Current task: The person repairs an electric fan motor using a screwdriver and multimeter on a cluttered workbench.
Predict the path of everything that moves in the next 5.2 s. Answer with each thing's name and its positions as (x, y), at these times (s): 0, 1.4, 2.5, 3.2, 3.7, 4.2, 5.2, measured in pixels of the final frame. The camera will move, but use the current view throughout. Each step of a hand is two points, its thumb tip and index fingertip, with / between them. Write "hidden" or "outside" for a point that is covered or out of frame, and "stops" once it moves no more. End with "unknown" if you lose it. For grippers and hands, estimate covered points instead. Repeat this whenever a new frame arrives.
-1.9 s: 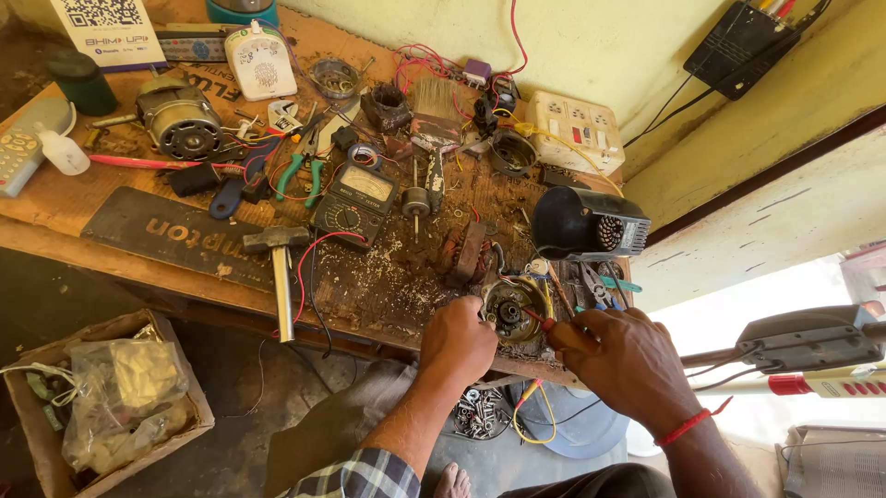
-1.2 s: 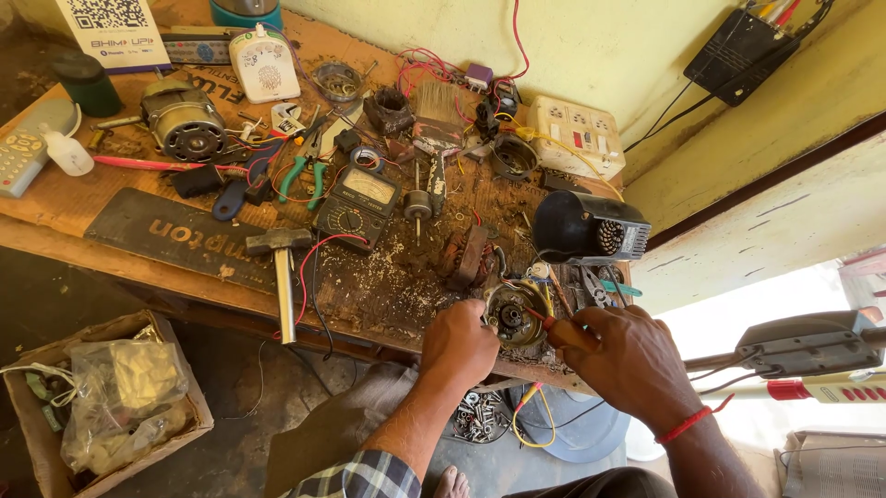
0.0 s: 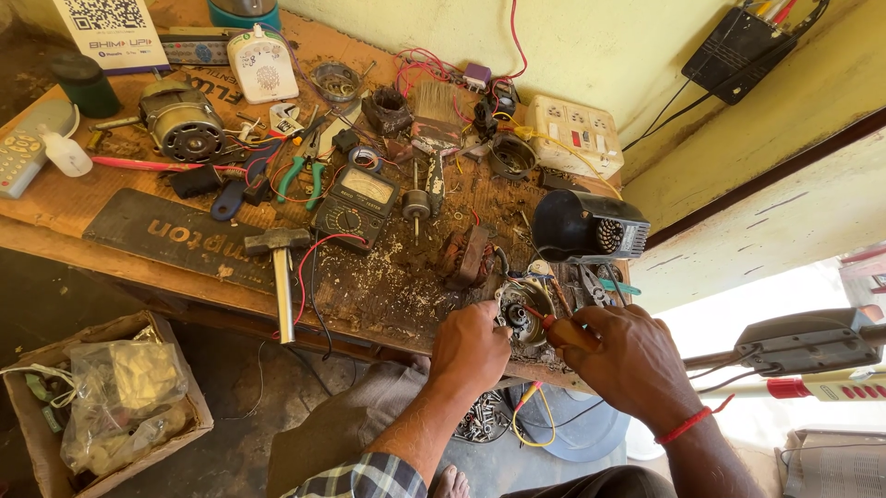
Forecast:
left hand: (507, 328)/(499, 330) (506, 327)/(498, 329) (497, 323)/(499, 314) (486, 326)/(494, 314) (490, 317)/(475, 302) (489, 319)/(479, 304) (492, 322)/(487, 305)
right hand: (553, 339)/(555, 336) (555, 351)/(559, 343) (557, 347)/(554, 340) (554, 341)/(574, 347) (560, 349)/(563, 342) stops

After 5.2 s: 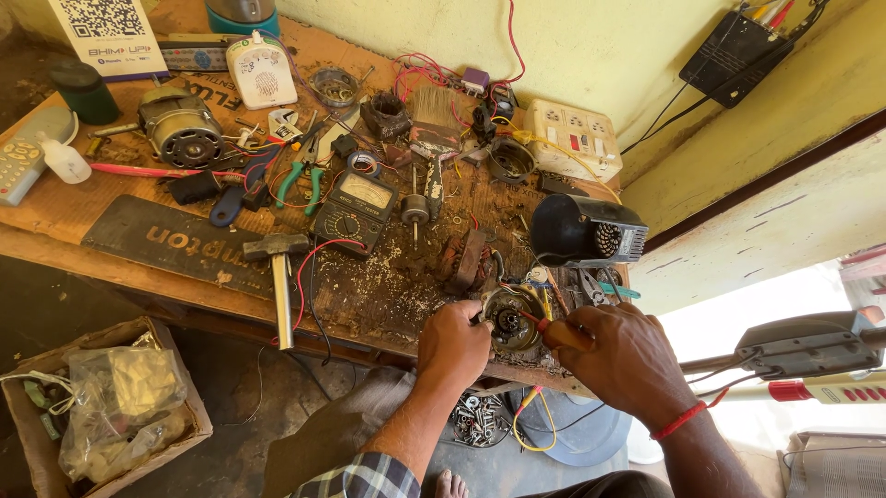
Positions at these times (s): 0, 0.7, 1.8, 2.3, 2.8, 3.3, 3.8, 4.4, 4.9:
left hand: (490, 324)/(485, 307) (493, 326)/(487, 304) (495, 326)/(498, 309) (497, 325)/(501, 314) (497, 326)/(504, 319) (496, 325)/(501, 313) stops

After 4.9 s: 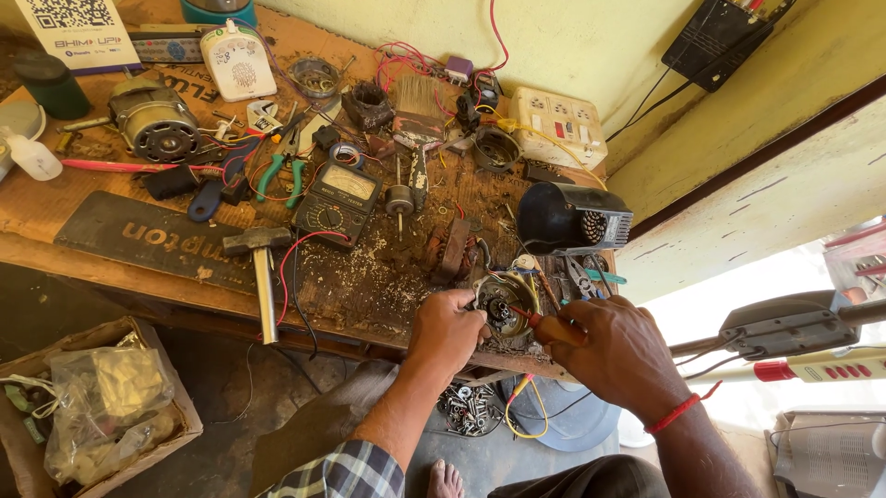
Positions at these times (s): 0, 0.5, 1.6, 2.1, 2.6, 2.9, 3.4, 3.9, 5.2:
left hand: (484, 315)/(491, 300) (481, 318)/(482, 297) (478, 320)/(474, 294) (474, 320)/(475, 297) (473, 321)/(478, 305) (472, 322)/(479, 306) (473, 320)/(475, 297) stops

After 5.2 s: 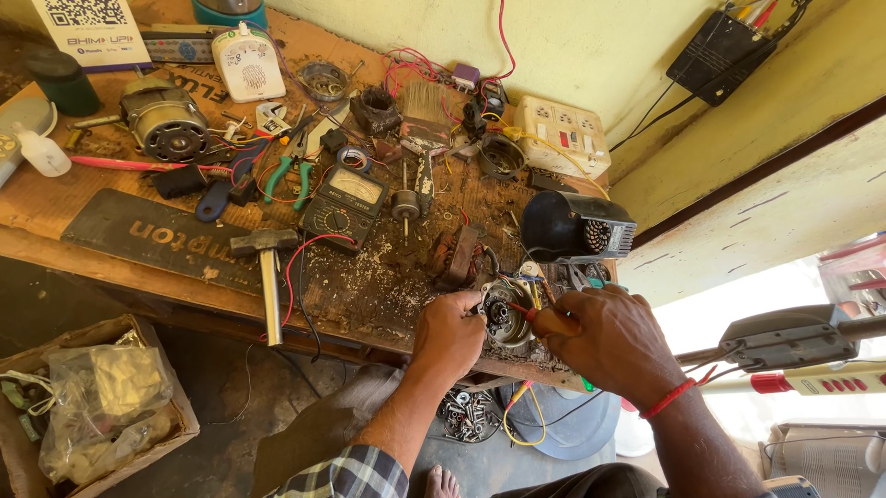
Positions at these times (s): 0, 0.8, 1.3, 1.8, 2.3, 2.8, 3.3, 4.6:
left hand: (478, 321)/(481, 296) (482, 319)/(491, 301) (485, 318)/(490, 302) (487, 318)/(495, 314) (488, 317)/(497, 312) (488, 318)/(498, 314) (488, 318)/(499, 315) (480, 320)/(484, 303)
right hand: (542, 332)/(552, 322) (540, 332)/(547, 330) (544, 339)/(540, 332) (546, 342)/(553, 328) (546, 341)/(542, 335) (542, 335)/(552, 335) (545, 338)/(546, 337) (543, 335)/(567, 337)

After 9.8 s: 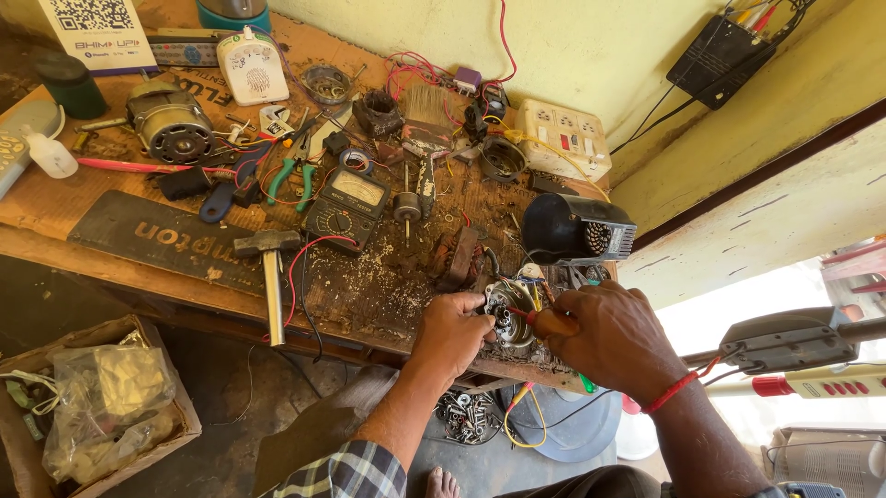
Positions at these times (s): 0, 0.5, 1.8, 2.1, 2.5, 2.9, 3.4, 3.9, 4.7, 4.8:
right hand: (536, 322)/(564, 332) (537, 322)/(565, 332) (538, 324)/(557, 326) (538, 323)/(565, 329) (547, 324)/(570, 332) (551, 334)/(573, 333) (554, 336)/(565, 334) (544, 332)/(572, 334) stops

